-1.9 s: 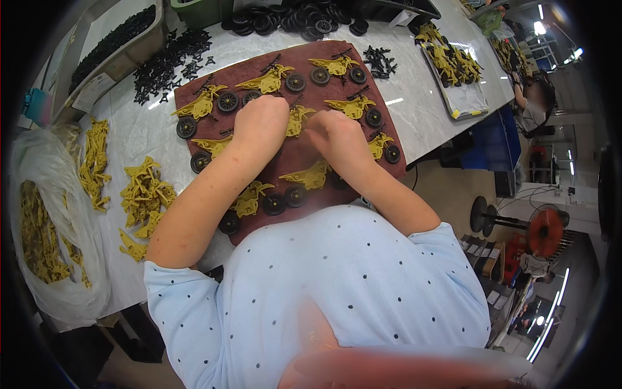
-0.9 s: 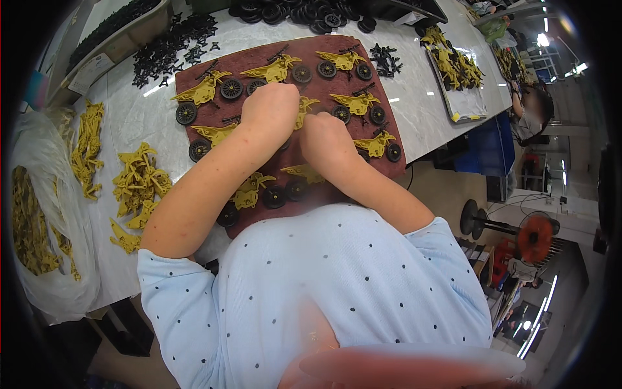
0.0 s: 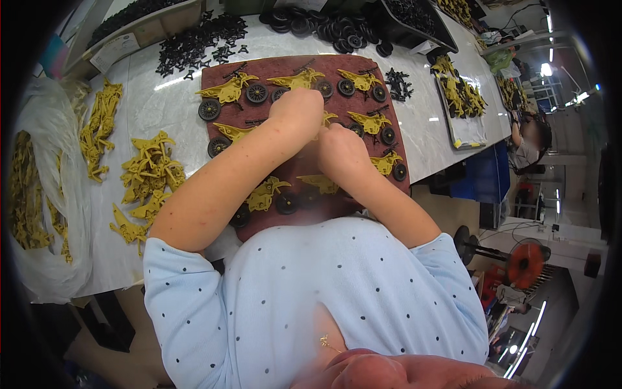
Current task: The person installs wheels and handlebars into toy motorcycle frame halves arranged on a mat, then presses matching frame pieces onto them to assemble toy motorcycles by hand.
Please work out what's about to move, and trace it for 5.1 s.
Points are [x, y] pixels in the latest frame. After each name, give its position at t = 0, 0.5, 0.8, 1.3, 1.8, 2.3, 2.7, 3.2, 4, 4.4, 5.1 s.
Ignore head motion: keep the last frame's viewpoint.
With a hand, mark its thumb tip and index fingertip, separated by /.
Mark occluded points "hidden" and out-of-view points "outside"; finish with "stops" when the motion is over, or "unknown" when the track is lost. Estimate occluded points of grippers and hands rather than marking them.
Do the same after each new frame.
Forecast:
left hand: [310, 119]/[306, 114] [297, 76]/[297, 119] [281, 110]/[277, 132] [234, 131]/[230, 124] [231, 134]/[221, 134] [229, 132]/[223, 132] [226, 132]/[229, 131] [242, 103]/[257, 119] [238, 166]/[232, 162] [257, 187]/[243, 180] [254, 183]/[242, 178]
right hand: [323, 145]/[329, 145] [299, 134]/[292, 119] [284, 134]/[288, 126] [276, 143]/[271, 130] [268, 145]/[269, 137] [259, 156]/[264, 154] [259, 152]/[264, 150] [253, 158]/[247, 140] [272, 183]/[269, 176] [278, 209]/[279, 205] [267, 208]/[273, 206]

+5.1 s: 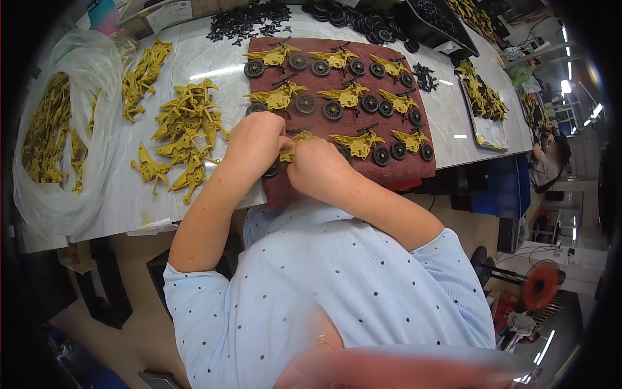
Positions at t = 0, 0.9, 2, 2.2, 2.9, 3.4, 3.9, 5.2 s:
left hand: [286, 143]/[275, 136] [309, 113]/[316, 106] [284, 144]/[280, 139] [284, 144]/[280, 139] [288, 151]/[283, 142] [288, 149]/[280, 143] [283, 147]/[278, 143] [341, 142]/[343, 134]
right hand: [296, 166]/[303, 166] [313, 134]/[311, 117] [309, 135]/[309, 130] [308, 129]/[305, 125] [306, 126]/[307, 121] [306, 129]/[307, 127] [305, 129]/[305, 127] [391, 146]/[386, 136]

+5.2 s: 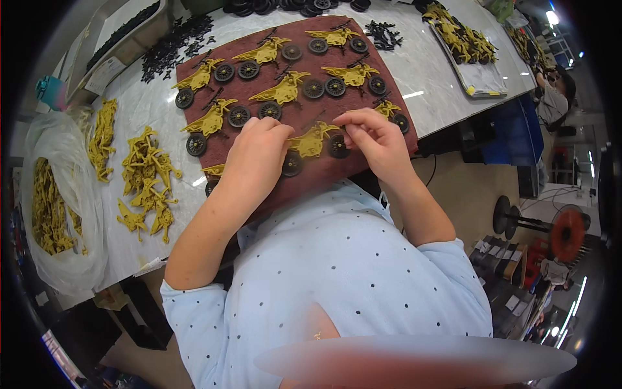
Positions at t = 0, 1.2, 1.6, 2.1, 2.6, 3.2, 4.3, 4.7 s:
left hand: [288, 144]/[289, 134] [296, 137]/[292, 137] [298, 137]/[293, 137] [298, 136]/[294, 139] [267, 107]/[265, 110] [169, 79]/[161, 83] [361, 118]/[355, 115] [361, 117]/[355, 116]
right hand: [348, 132]/[338, 122] [325, 157]/[329, 155] [323, 152]/[330, 151] [327, 151]/[333, 150] [322, 154]/[332, 148] [359, 125]/[364, 125] [395, 135]/[396, 128] [387, 138]/[389, 136]

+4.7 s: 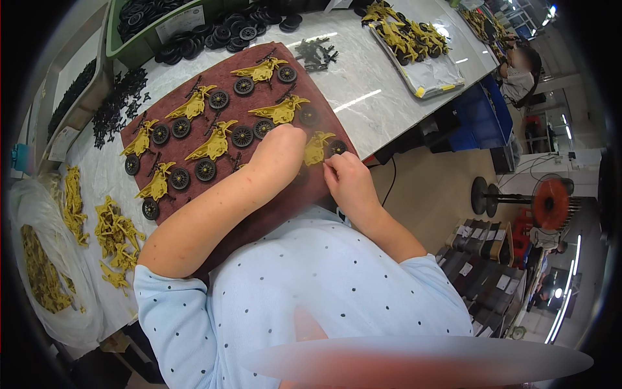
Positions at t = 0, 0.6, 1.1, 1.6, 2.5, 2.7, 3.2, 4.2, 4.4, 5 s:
left hand: [298, 150]/[292, 150] [300, 149]/[294, 148] [298, 151]/[296, 152] [272, 115]/[274, 110] [263, 114]/[259, 114] [260, 116]/[262, 114] [276, 127]/[273, 116] [278, 125]/[275, 113] [277, 126]/[275, 113] [275, 117]/[271, 118]
right hand: [326, 167]/[328, 164] [327, 162]/[331, 163] [327, 163]/[332, 163] [336, 142]/[338, 139] [289, 90]/[291, 89] [286, 91]/[281, 85] [292, 89]/[293, 83] [294, 97]/[289, 93] [295, 101]/[291, 97] [286, 105]/[290, 100]

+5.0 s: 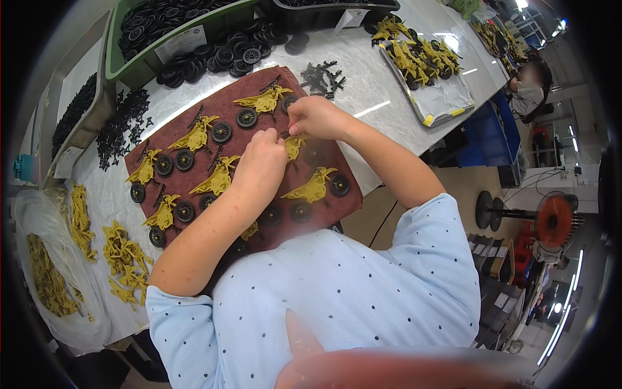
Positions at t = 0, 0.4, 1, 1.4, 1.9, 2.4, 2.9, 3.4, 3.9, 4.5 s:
yellow motorcycle frame half: hidden hidden hidden hidden hidden [108, 269] [195, 258] [194, 254] [194, 256] [199, 254]
left hand: [280, 149]/[276, 148] [283, 159]/[282, 142] [281, 159]/[276, 142] [170, 226]/[150, 210] [132, 243]/[98, 238] [110, 255]/[91, 245] [204, 270]/[183, 248] [192, 268]/[180, 250] [194, 269]/[181, 252] [203, 269]/[189, 250]
right hand: [292, 133]/[297, 128] [291, 133]/[295, 127] [330, 99]/[329, 86] [336, 90]/[342, 71] [348, 83]/[352, 72] [350, 84]/[352, 65] [209, 258]/[191, 243] [211, 256]/[192, 235] [211, 256]/[192, 237] [218, 263]/[195, 252]

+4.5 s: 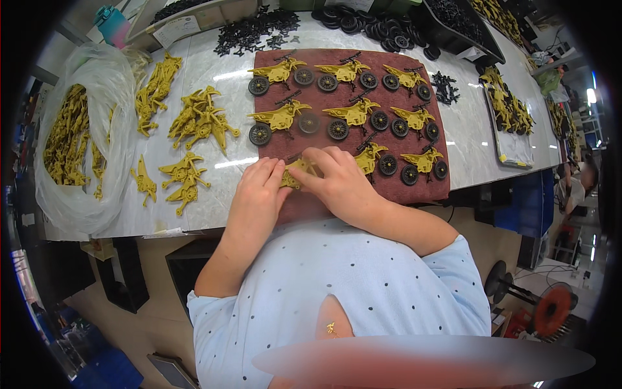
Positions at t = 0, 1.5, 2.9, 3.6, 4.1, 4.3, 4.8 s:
yellow toy motorcycle with black wheels: [294, 175] [290, 162] [305, 165] [319, 169] [317, 167] [317, 161] [327, 163]
yellow motorcycle frame half: [294, 173] [287, 160] [299, 162] [313, 167] [313, 166] [312, 160] [321, 164]
left hand: [286, 191]/[286, 164] [283, 171]/[279, 157] [290, 194]/[287, 169] [298, 195]/[300, 171] [300, 191]/[294, 165] [304, 188]/[299, 164] [309, 196]/[308, 170]
right hand: [309, 190]/[296, 167] [301, 165]/[290, 143] [305, 209]/[317, 184] [311, 193]/[318, 194] [319, 208]/[345, 173] [319, 183]/[323, 173] [325, 185]/[334, 190]

